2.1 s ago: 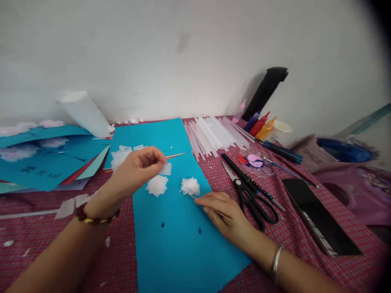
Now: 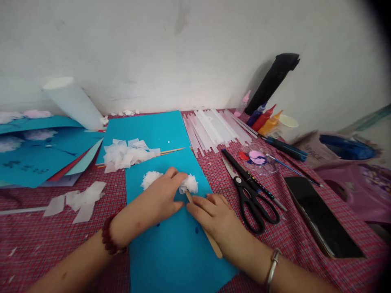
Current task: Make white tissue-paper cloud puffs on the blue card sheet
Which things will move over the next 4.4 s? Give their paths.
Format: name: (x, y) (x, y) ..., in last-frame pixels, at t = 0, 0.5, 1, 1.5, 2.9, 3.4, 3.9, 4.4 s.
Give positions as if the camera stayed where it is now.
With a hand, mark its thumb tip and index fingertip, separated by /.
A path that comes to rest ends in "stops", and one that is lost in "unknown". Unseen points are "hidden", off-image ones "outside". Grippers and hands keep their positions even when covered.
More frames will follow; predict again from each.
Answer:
wooden sculpting stick: (203, 225) (210, 216) (217, 210) (224, 205) (229, 204) (223, 204) (221, 209) (223, 221)
left hand: (178, 200)/(188, 179) (178, 201)/(189, 179) (134, 139)/(135, 140) (128, 141)/(125, 141) (188, 190)/(189, 185) (180, 194)/(178, 198) (185, 207)/(184, 184) (183, 206)/(185, 182)
right hand: (196, 217)/(185, 207) (207, 218)/(194, 212) unknown

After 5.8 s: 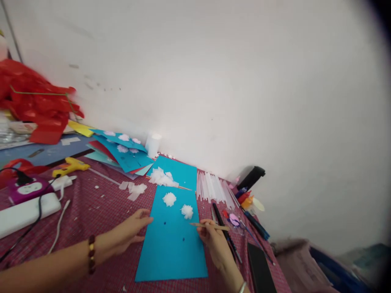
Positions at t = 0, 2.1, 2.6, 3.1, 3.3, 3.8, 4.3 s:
blue card sheet with cloud puffs: (175, 229) hidden hidden (152, 238) (160, 238) (162, 245) (161, 244)
wooden sculpting stick: (210, 226) (213, 251) (217, 247) (225, 258) (214, 250) (208, 237) (212, 245)
right hand: (206, 222)/(204, 223) (214, 253)/(200, 239) (214, 238)/(204, 236) (222, 248)/(212, 245) (210, 243)/(202, 241) (204, 230)/(198, 230) (206, 235)/(200, 238)

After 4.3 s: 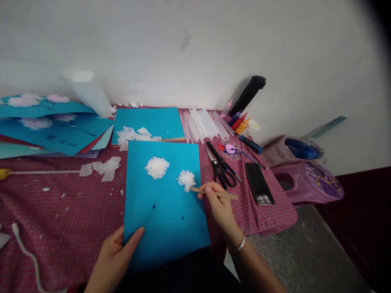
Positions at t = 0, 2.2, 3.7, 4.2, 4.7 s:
blue card sheet with cloud puffs: (166, 202) (178, 188) stops
wooden sculpting stick: (214, 193) (219, 173) (212, 174) (212, 179) (208, 181)
white tissue square: hidden hidden (182, 183) (189, 173) (190, 173)
left hand: (145, 228)/(145, 223) (140, 129)/(139, 131) (182, 176)/(183, 181) (186, 169)/(187, 168) (185, 172)/(189, 167)
right hand: (206, 186)/(201, 191) (210, 167)/(205, 171) (206, 170)/(202, 173) (205, 175)/(201, 180) (199, 176)/(196, 179)

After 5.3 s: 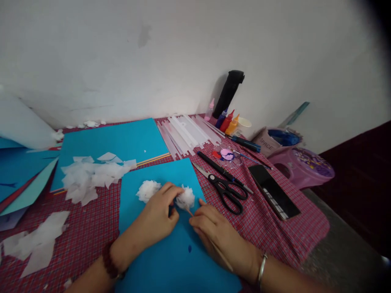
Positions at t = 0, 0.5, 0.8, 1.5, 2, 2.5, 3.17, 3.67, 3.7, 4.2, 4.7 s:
wooden sculpting stick: (210, 239) (210, 238) (205, 242) (221, 226) (226, 212) (225, 202) (208, 228) (179, 233) (180, 234) (199, 260) (202, 188)
white tissue square: outside outside outside outside outside outside outside outside outside outside (89, 247)
left hand: (170, 209)/(186, 194) (169, 209)/(186, 195) (169, 210)/(186, 196) (177, 203)/(185, 195) (170, 202)/(181, 188) outside outside outside outside (8, 287)/outside (90, 245)/(89, 249)
right hand: (197, 227)/(187, 228) (197, 228)/(188, 231) (193, 232)/(186, 236) (207, 220)/(200, 227) (215, 207)/(207, 215) (218, 197)/(210, 206) (198, 230)/(190, 235) (170, 236)/(166, 247) (169, 237)/(165, 248) (185, 269)/(172, 273) (198, 191)/(185, 188)

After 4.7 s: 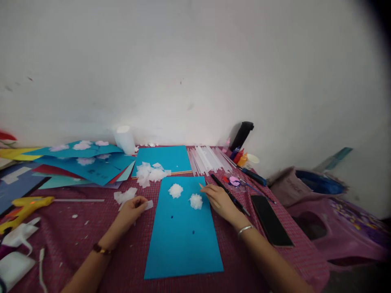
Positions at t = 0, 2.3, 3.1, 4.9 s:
wooden sculpting stick: (210, 195) (201, 190) stops
yellow hot glue gun: (29, 206) (99, 205) (207, 238) (191, 231)
left hand: (151, 203)/(149, 206) (85, 246)/(93, 240) (160, 263)/(167, 255) (152, 259)/(156, 256)

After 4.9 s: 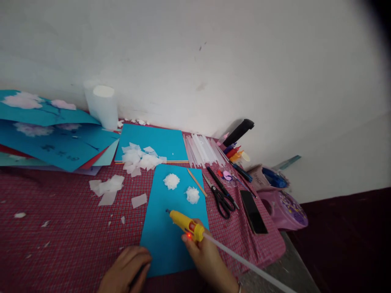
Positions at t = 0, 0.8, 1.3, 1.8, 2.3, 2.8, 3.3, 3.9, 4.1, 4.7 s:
yellow hot glue gun: (187, 225) (191, 227) (189, 226) (187, 228) (189, 228) (190, 226) (190, 227) (189, 226) (192, 221) (195, 221)
right hand: (185, 236)/(184, 227) (183, 236)/(185, 235) (182, 236)/(182, 229) (180, 238)/(181, 233) (181, 238)/(183, 233) (181, 235)/(184, 237) (183, 236)/(184, 238) (182, 234)/(183, 236) (189, 223)/(181, 238) (193, 227)/(187, 240)

